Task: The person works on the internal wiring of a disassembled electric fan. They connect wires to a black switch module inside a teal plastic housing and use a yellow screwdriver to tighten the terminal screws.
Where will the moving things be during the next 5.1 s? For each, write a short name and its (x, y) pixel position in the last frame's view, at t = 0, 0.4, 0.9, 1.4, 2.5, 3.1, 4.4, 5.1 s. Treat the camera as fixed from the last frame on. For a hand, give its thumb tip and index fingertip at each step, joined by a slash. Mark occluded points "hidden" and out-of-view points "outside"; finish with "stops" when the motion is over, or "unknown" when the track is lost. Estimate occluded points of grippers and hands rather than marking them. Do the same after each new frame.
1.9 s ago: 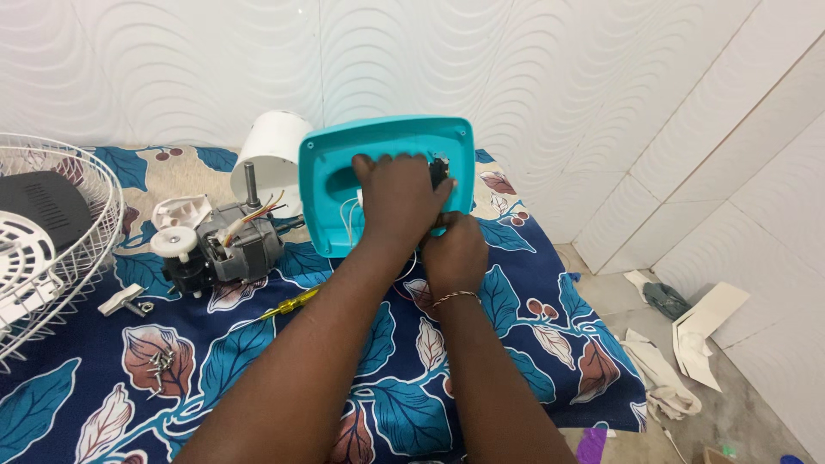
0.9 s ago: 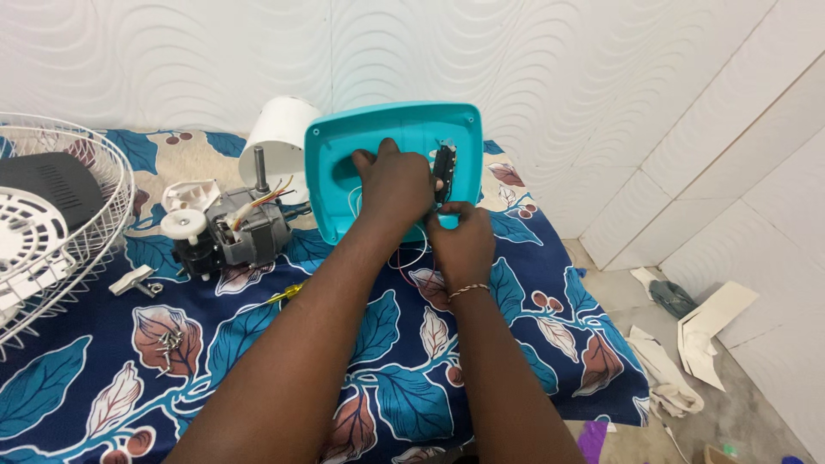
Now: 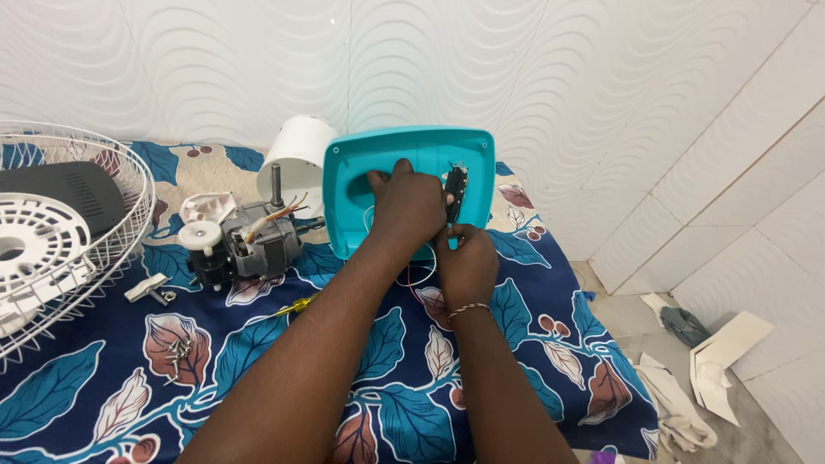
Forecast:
left hand: (449, 201)/(431, 210) (445, 216)/(426, 213) (443, 212)/(425, 210) (445, 211)/(431, 207) (432, 223)/(420, 218) (446, 217)/(418, 190) (432, 227)/(423, 219) (445, 235)/(421, 212)
right hand: (438, 231)/(451, 235) (436, 234)/(448, 238) (493, 219)/(492, 224) (465, 189)/(445, 185) (463, 179)/(444, 174) (458, 182)/(444, 177) (454, 182)/(436, 181) (459, 185)/(447, 183)

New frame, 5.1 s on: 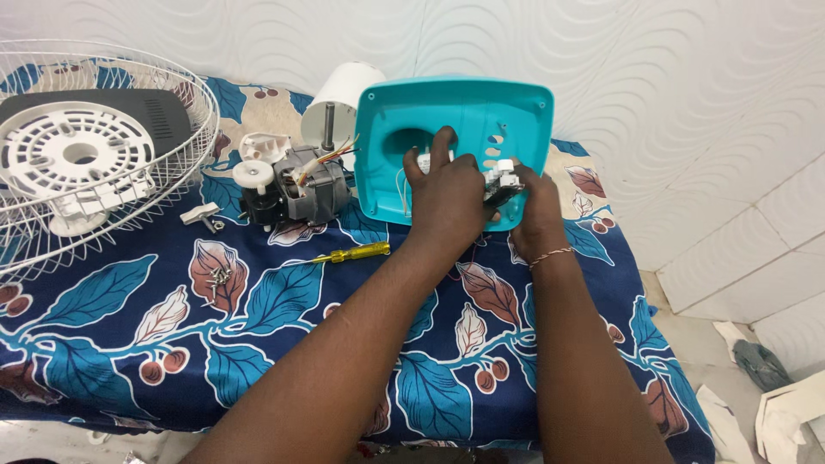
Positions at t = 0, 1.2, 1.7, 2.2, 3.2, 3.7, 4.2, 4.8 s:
black switch module: (501, 186) (518, 173) (514, 172) (509, 171) (505, 169) (504, 167) stops
left hand: (493, 217)/(471, 188) (489, 242)/(473, 200) (477, 202)/(480, 197) (494, 206)/(484, 193) (486, 192)/(478, 193) (478, 199)/(474, 195) (478, 198)/(475, 195) (499, 186)/(497, 142)
right hand: (518, 166)/(505, 163) (530, 168)/(534, 168) (529, 169)/(529, 168) (520, 170)/(524, 170) (518, 166)/(521, 166) (518, 158)/(517, 159) (518, 161)/(521, 161) (517, 160)/(525, 162)

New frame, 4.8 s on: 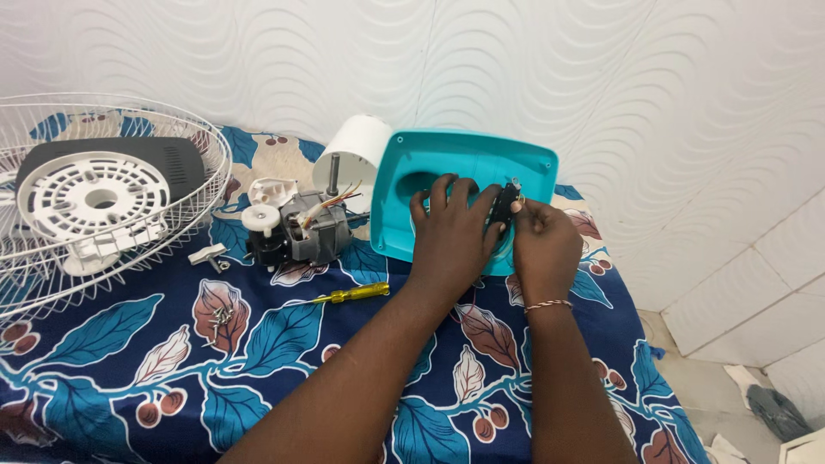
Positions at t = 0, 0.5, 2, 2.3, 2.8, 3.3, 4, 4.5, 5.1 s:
left hand: (499, 230)/(496, 188) (493, 231)/(510, 179) stops
right hand: (516, 204)/(523, 206) (515, 203)/(520, 201) (520, 187)/(530, 189) (532, 185)/(536, 181) (513, 190)/(520, 185) (520, 184)/(526, 183) (522, 182)/(532, 173) (521, 185)/(528, 171) (522, 188)/(539, 149)

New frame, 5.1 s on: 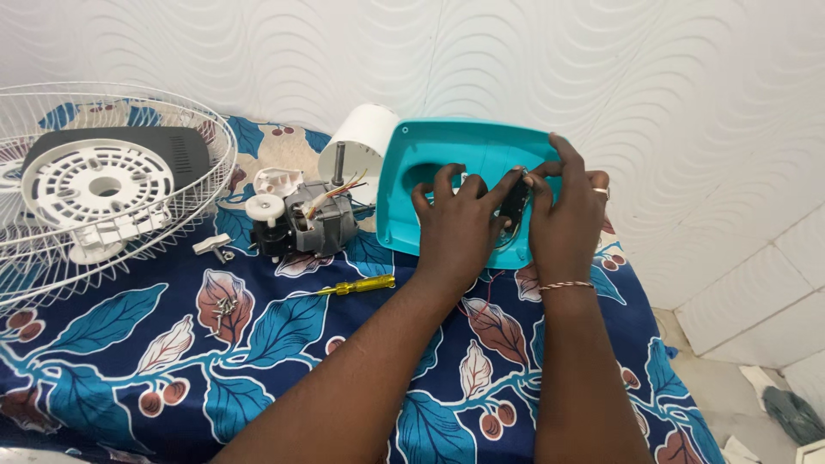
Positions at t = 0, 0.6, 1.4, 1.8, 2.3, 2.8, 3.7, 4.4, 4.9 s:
yellow screwdriver: (353, 286) (353, 286) (353, 286) (353, 286) hidden hidden hidden hidden (573, 296)
left hand: (502, 221)/(520, 168) (502, 221)/(518, 167) (502, 219)/(507, 173) (524, 175)/(530, 122) (526, 184)/(530, 124) (522, 172)/(528, 128) (525, 181)/(530, 137) (520, 174)/(529, 137) (517, 166)/(528, 137)
right hand: (534, 178)/(552, 137) (531, 169)/(531, 169) (530, 174)/(534, 164) (533, 173)/(548, 159) (530, 174)/(542, 167) (532, 174)/(537, 166) (561, 210)/(553, 202) (389, 305)/(391, 288) (560, 277)/(568, 262)

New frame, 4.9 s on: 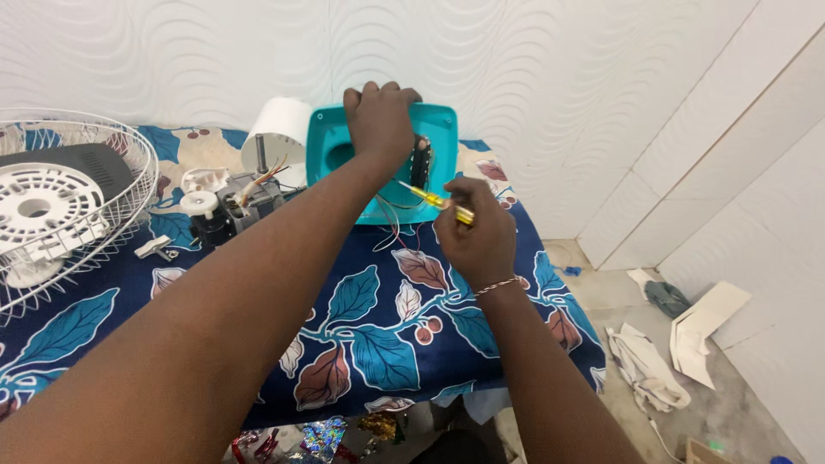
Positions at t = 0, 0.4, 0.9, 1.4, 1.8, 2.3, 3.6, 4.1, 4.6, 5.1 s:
yellow screwdriver: (438, 202) (467, 173) (454, 171) (449, 171) (452, 172) (452, 173) hidden hidden hidden hidden
left hand: (413, 131)/(416, 106) (416, 147)/(413, 111) (416, 149)/(413, 112) (416, 148)/(412, 112) (417, 150)/(412, 112) (417, 150)/(413, 113) (412, 141)/(416, 111) (410, 140)/(414, 109) (412, 140)/(414, 110) (417, 148)/(412, 111)
right hand: (448, 204)/(452, 192) (463, 182)/(472, 175) (450, 176)/(458, 172) (447, 175)/(455, 171) (448, 175)/(456, 171) (449, 176)/(457, 171) (438, 228)/(435, 228) (436, 194)/(443, 196) (428, 149)/(431, 144) (426, 150)/(430, 145)

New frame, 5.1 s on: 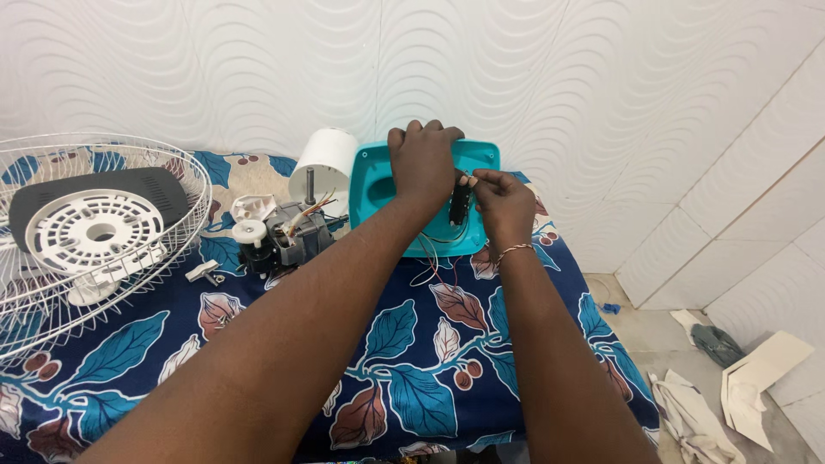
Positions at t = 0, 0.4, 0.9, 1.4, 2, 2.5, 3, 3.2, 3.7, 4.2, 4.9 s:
yellow screwdriver: hidden hidden hidden hidden hidden hidden (500, 257) (505, 256) (533, 212) (504, 206) (504, 205)
right hand: (470, 180)/(474, 175) (472, 179)/(472, 174) (470, 177)/(470, 173) (465, 173)/(469, 178) (468, 174)/(468, 178) (471, 183)/(474, 183) (511, 229)/(517, 228) (507, 265)/(522, 262) (533, 221)/(542, 211) (505, 216)/(511, 207) (505, 215)/(511, 209)

